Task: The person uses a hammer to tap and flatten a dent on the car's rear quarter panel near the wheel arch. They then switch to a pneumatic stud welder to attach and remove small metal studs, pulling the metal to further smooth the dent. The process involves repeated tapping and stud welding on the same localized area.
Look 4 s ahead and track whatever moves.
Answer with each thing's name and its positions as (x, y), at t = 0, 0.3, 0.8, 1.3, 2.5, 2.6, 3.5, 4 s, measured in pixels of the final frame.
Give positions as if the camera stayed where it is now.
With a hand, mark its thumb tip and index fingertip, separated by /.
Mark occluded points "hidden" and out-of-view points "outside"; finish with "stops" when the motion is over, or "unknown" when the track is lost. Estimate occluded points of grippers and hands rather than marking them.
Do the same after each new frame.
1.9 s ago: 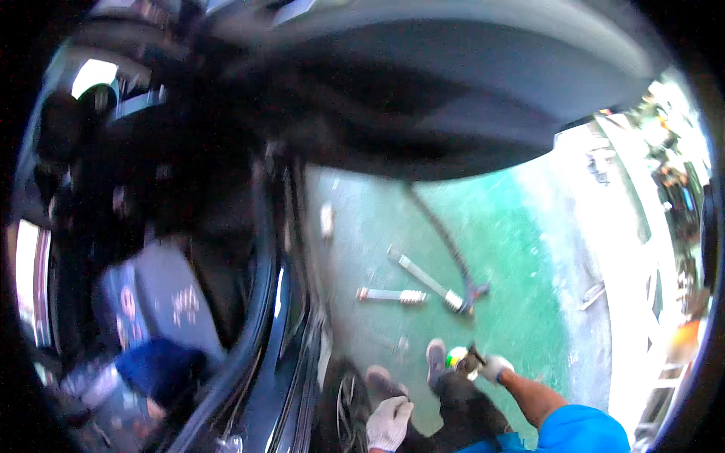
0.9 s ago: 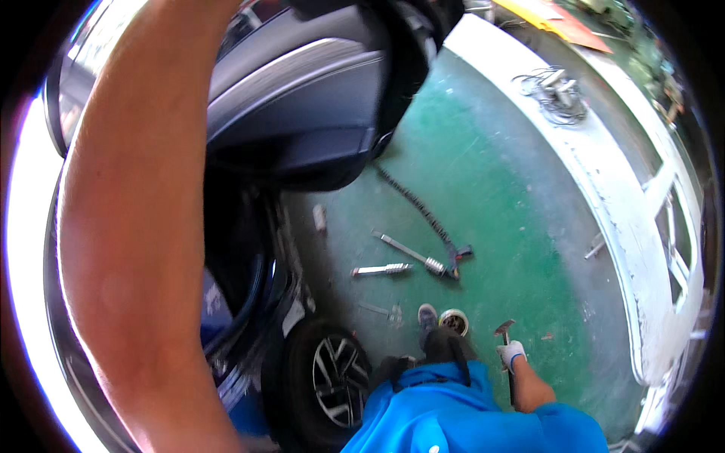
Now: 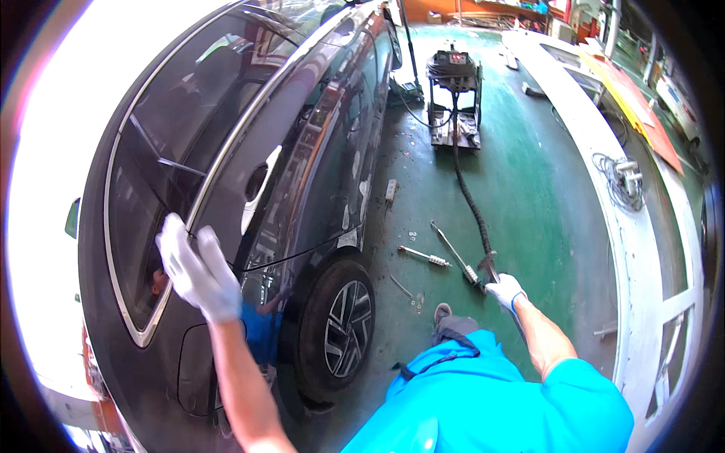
metal body hammer: (498, 283) (499, 321) (501, 329) (510, 340) (423, 233) (418, 235) (367, 243) (356, 246)
left hand: (210, 237)/(185, 222) (364, 342)/(350, 324) (296, 275)/(300, 250) (330, 256)/(335, 246) (357, 276)/(349, 278) (352, 264)/(340, 269) (328, 242)/(326, 245) (329, 242)/(332, 250)
right hand: (484, 288)/(493, 291) (493, 330)/(499, 335) (500, 348)/(504, 355) (507, 358)/(512, 361) (434, 251)/(436, 254) (421, 257)/(421, 258) (369, 243)/(359, 251) (357, 250)/(351, 259)

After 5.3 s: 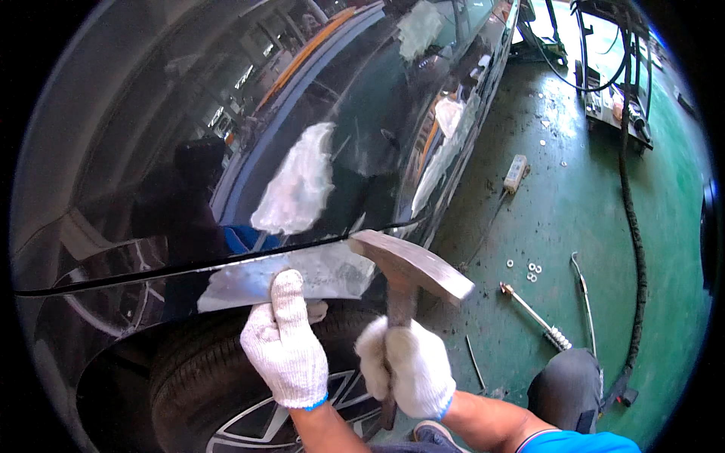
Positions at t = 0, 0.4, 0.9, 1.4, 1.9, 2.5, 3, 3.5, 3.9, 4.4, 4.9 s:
metal body hammer: (401, 306) (408, 312) (484, 337) (381, 312) (412, 311) (377, 309) (478, 344) (385, 312) (422, 319) (384, 314) (400, 316)
right hand: (393, 330)/(361, 351) (393, 337)/(360, 358) (417, 363)/(384, 384) (373, 339)/(365, 369) (387, 346)/(363, 360) (378, 324)/(354, 366) (415, 376)/(388, 403) (378, 334)/(362, 373) (393, 346)/(371, 375) (370, 330)/(362, 361) (397, 325)/(372, 364)

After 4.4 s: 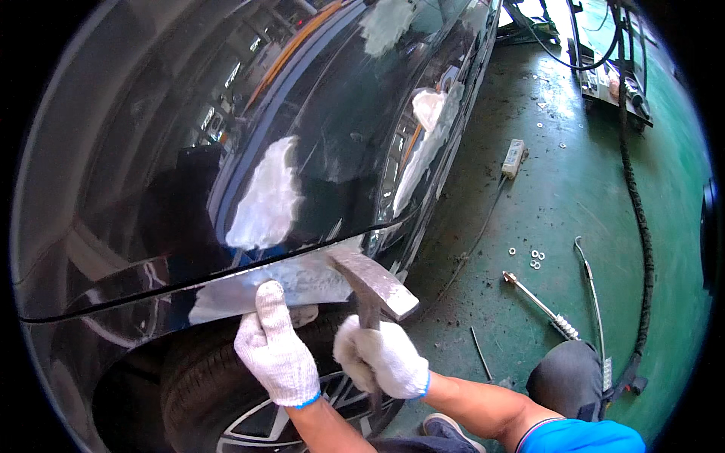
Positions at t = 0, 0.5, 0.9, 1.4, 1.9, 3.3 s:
metal body hammer: (369, 317) (388, 317) (397, 295) (393, 299) (496, 266) (479, 273)
left hand: (267, 286)/(286, 290) (262, 286)/(281, 292) (257, 288)/(278, 292) (256, 286)/(275, 291) (303, 331)/(273, 300) (366, 289)/(372, 242)
right hand: (354, 333)/(350, 363) (376, 329)/(360, 367) (387, 315)/(368, 359) (376, 312)/(364, 355) (475, 293)/(428, 292) (488, 258)/(443, 292)

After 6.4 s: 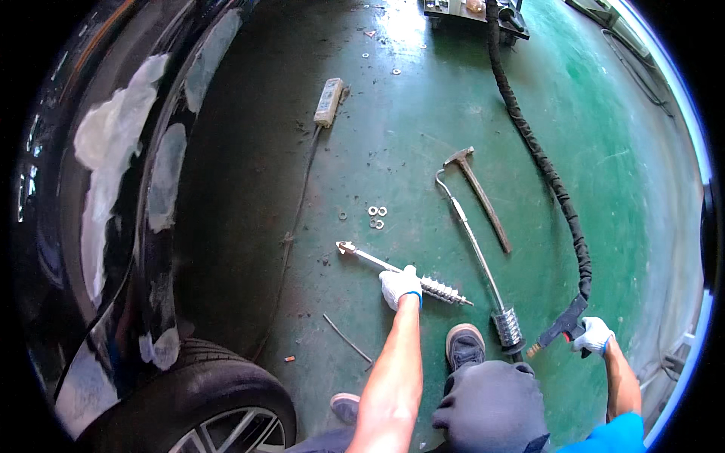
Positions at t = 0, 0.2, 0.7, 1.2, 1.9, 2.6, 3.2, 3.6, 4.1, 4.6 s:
copper-tipped slide hammer: (399, 273) (392, 283) outside hidden hidden hidden hidden outside outside outside
stud welder gun with black cable: (569, 323) (539, 305) (519, 282) (533, 272) (568, 273) (606, 309) (615, 315) (619, 332) (636, 339) (631, 357)
left hand: (410, 266)/(397, 277) (387, 261)/(394, 264) (267, 305)/(301, 315) (216, 406)/(263, 428) outside unknown
right hand: (573, 348)/(579, 337) (542, 343)/(541, 330) (527, 332)/(529, 321) (540, 346)/(539, 327) (562, 358)/(558, 331) (562, 383)/(579, 343) (557, 399)/(583, 348) (555, 450)/(600, 377) (566, 441)/(625, 405) outside/(600, 445)

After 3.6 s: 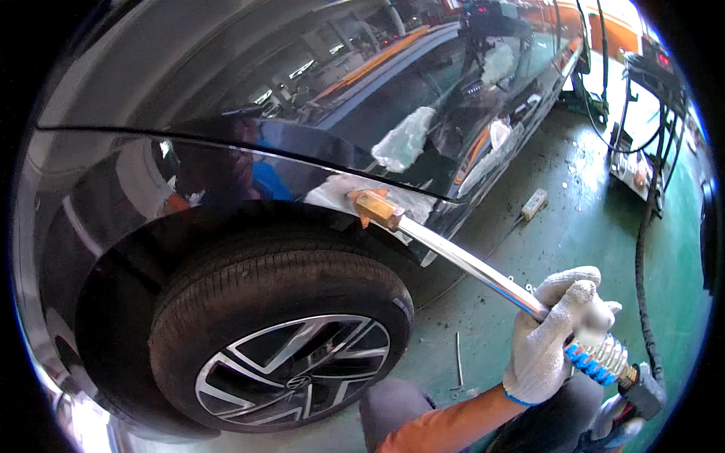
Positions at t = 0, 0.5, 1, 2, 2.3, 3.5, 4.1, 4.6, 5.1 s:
copper-tipped slide hammer: (504, 288) (508, 281) (511, 286) (508, 275) (497, 265) (512, 273) (515, 282) (508, 276) (506, 281)
left hand: (583, 289)/(596, 271) (577, 277)/(591, 259) (575, 285)/(589, 260) (398, 163)/(421, 170) (385, 155)/(396, 180) (555, 241)/(570, 220) (592, 296)/(597, 274) (427, 196)/(448, 190) (368, 172)/(398, 177)
right hand: (617, 398)/(639, 366) (622, 396)/(652, 371) (609, 414)/(643, 379) unknown

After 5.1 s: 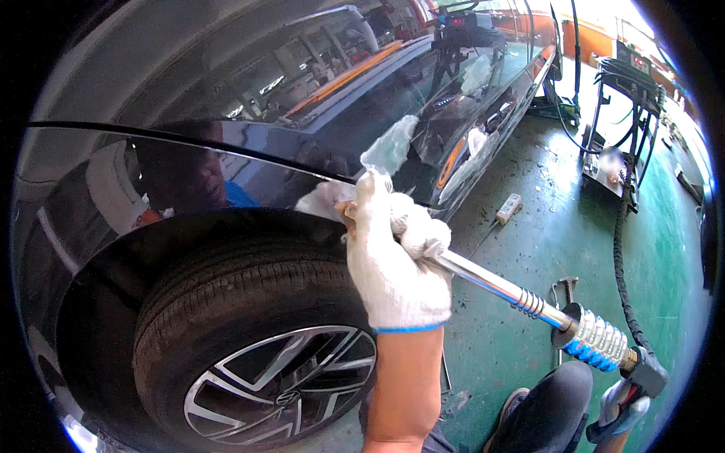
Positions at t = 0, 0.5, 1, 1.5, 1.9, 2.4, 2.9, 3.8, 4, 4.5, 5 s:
copper-tipped slide hammer: (493, 283) (492, 281) (488, 279) (484, 281) (477, 280) (485, 278) (484, 279) (487, 284) (482, 282) (491, 283) (477, 280)
stud welder gun with black cable: (646, 374) (629, 381) (628, 382) (631, 380) (635, 381) (636, 382) (630, 378) (633, 378) (637, 377) (637, 376) (630, 374)
left hand: (348, 181)/(379, 185) (371, 179)/(386, 188) (369, 178)/(386, 186) (540, 269)/(546, 251) (530, 268)/(530, 239) (333, 178)/(360, 191) (358, 169)/(374, 191) (554, 282)/(558, 253) (483, 239)/(480, 220) (356, 172)/(373, 192) (340, 171)/(363, 175)
right hand: (646, 392)/(630, 381) (627, 401)/(604, 396) (625, 403)/(610, 391) (620, 395)/(617, 372) (631, 407)/(611, 388) (630, 406)/(607, 395) (627, 404)/(605, 399) (619, 393)/(614, 376) (634, 405)/(610, 391) (633, 404)/(609, 399) (629, 400)/(604, 399)

